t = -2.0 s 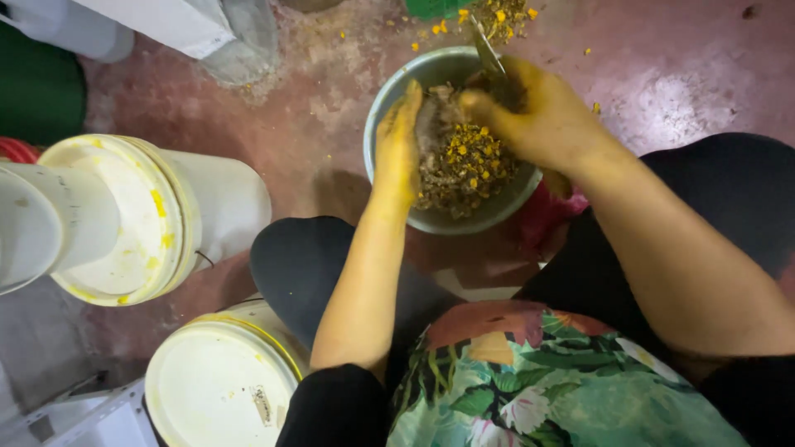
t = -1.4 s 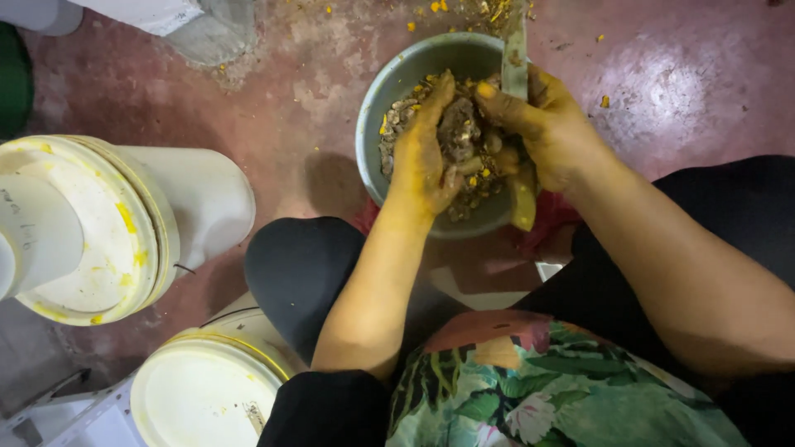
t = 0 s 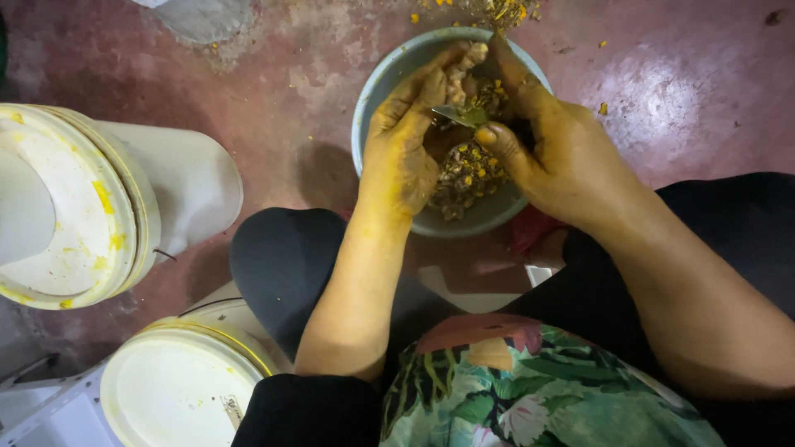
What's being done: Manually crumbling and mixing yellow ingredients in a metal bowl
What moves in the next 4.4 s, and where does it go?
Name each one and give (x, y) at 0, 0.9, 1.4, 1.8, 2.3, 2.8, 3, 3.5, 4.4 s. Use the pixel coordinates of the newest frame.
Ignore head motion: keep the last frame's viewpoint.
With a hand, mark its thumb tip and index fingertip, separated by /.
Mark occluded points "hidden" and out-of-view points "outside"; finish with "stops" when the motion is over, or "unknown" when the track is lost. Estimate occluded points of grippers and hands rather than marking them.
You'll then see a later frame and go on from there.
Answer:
small kitchen knife: (472, 118) (505, 88) (486, 96) (472, 101) (483, 89) (488, 91) (487, 95) (486, 99) (482, 134)
knobby turmeric root: (460, 79) (484, 90) (457, 97) (466, 109) (472, 118) (482, 123) (482, 122) (473, 126) (468, 113)
left hand: (435, 77)/(459, 48) (478, 106)/(479, 66) (464, 101)/(457, 66) (447, 102)/(460, 68) (462, 112)/(469, 87) (468, 115)/(469, 93) (460, 121)/(463, 100) (459, 112)/(474, 85) (453, 106)/(472, 80)
right hand: (487, 132)/(496, 52) (498, 105)/(507, 81) (507, 86)/(509, 65) (494, 112)/(492, 93) (467, 139)/(505, 97) (459, 151)/(512, 104) (468, 138)/(518, 116) (468, 158)/(509, 124) (465, 154)/(509, 138)

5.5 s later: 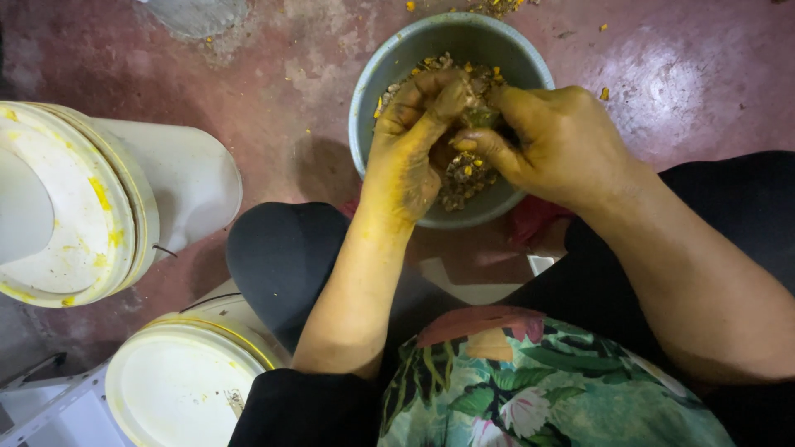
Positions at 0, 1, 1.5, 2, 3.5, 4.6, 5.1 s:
small kitchen knife: (484, 117) (491, 88) (491, 94) (500, 107) (495, 109) (485, 123) (498, 104)
knobby turmeric root: (473, 99) (487, 118) (485, 127) (481, 118) (482, 127) (474, 127) (475, 123)
left hand: (454, 95)/(459, 75) (461, 110)/(462, 104) (463, 110)/(465, 105) (461, 102)/(467, 105) (467, 107)/(470, 115) (465, 101)/(465, 105) (459, 99)/(458, 99)
right hand: (467, 137)/(509, 126) (479, 142)/(518, 106) (472, 165)/(515, 119) (482, 146)/(527, 121) (480, 159)/(520, 127) (475, 158)/(515, 127) (484, 139)/(533, 117)

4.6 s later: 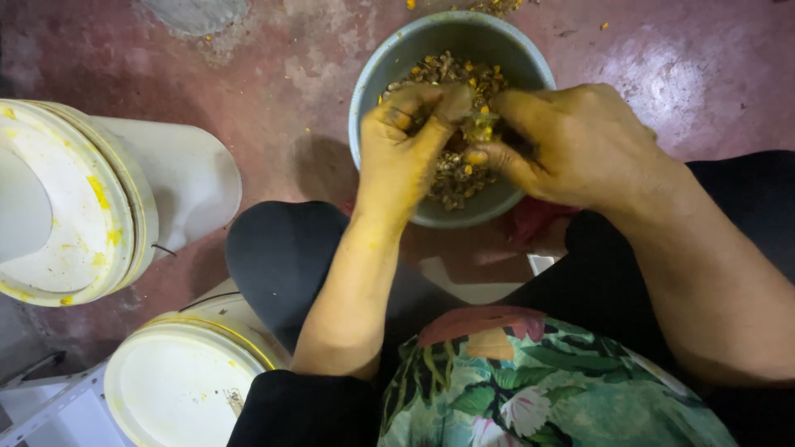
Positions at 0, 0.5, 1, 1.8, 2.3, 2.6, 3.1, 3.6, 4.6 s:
small kitchen knife: (487, 120) (500, 101) (509, 80) (493, 109) (506, 108) (493, 108) (497, 113) (494, 114) (496, 130)
knobby turmeric root: (476, 124) (478, 121) (483, 103) (473, 126) (473, 105) (486, 127) stops
left hand: (467, 98)/(467, 101) (461, 95)/(461, 96) (467, 99)/(476, 72) (467, 94)/(470, 119) (449, 90)/(472, 88) (470, 107)/(475, 117) (473, 109)/(473, 125) (458, 92)/(458, 121) (467, 94)/(466, 131)
right hand: (477, 155)/(517, 124) (486, 137)/(535, 114) (491, 113)/(538, 109) (486, 160)/(510, 124) (494, 134)/(531, 133) (488, 156)/(521, 130) (474, 157)/(533, 127) (484, 160)/(523, 134) (479, 175)/(518, 137)

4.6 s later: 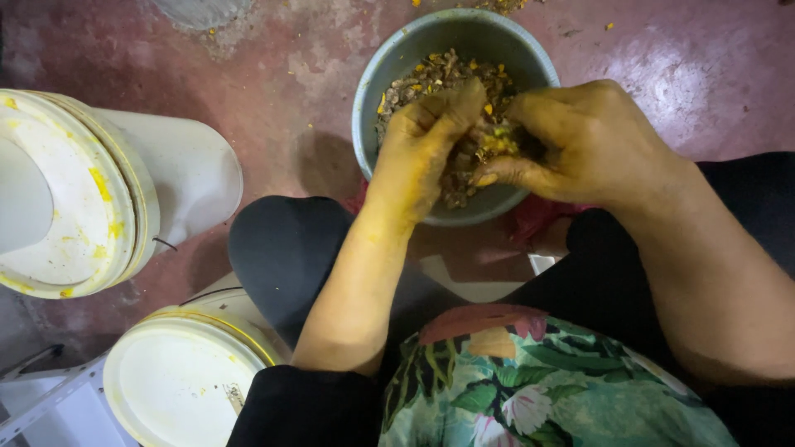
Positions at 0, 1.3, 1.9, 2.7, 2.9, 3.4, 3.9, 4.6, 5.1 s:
small kitchen knife: (502, 129) (505, 106) (492, 125) (487, 143) (488, 133) (489, 124) (493, 125) (497, 130) (509, 99)
knobby turmeric root: (491, 132) (493, 125) (480, 133) (477, 125) (481, 126) (481, 129) (484, 129) (481, 120) (483, 101)
left hand: (475, 92)/(473, 130) (474, 94)/(477, 125) (468, 90)/(458, 128) (470, 91)/(461, 123) (476, 93)/(470, 123) (471, 89)/(467, 119) (469, 89)/(472, 109) (467, 86)/(467, 119) (464, 93)/(472, 80)
right hand: (484, 174)/(524, 137) (483, 158)/(542, 120) (482, 164)/(524, 136) (480, 167)/(512, 143) (474, 169)/(510, 136) (478, 162)/(512, 131) (482, 159)/(530, 136) (483, 154)/(514, 130) (488, 126)/(531, 134)

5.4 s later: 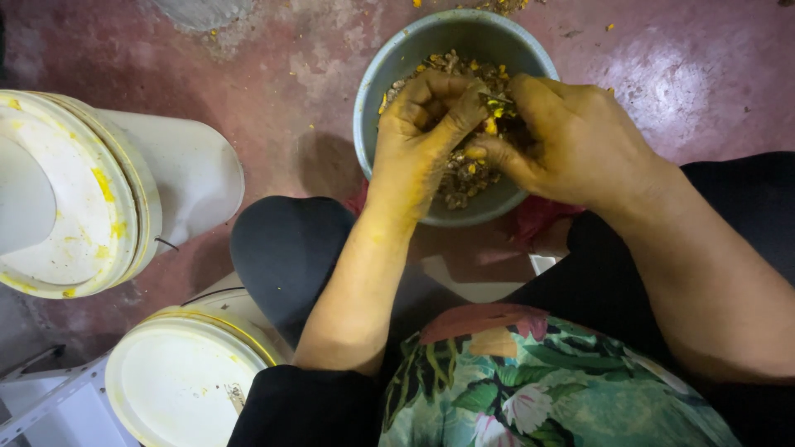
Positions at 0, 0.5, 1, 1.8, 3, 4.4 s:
small kitchen knife: (502, 103) (490, 126) (503, 107) (491, 131) (566, 51) (491, 118)
left hand: (479, 101)/(473, 90) (475, 98)/(467, 101) (476, 96)/(466, 103) (473, 88)/(470, 102) (495, 110)/(503, 89) (477, 93)/(482, 117)
right hand: (482, 147)/(520, 119) (483, 148)/(523, 130) (477, 157)/(524, 121) (480, 152)/(522, 138) (519, 74)/(533, 67) (483, 157)/(520, 125)

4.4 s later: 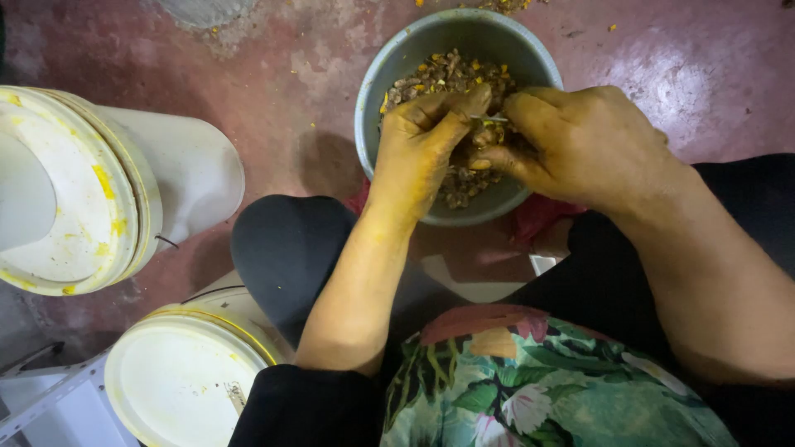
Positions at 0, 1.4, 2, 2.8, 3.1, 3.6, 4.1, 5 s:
small kitchen knife: (494, 119) (493, 129) (509, 104) (508, 110) (505, 115) (504, 117) (499, 128) (498, 129)
right hand: (487, 157)/(524, 126) (482, 155)/(528, 129) (482, 161)/(535, 117) (481, 173)/(536, 130) (482, 163)/(524, 128) (482, 163)/(523, 126) (480, 160)/(519, 136) (485, 151)/(526, 138)

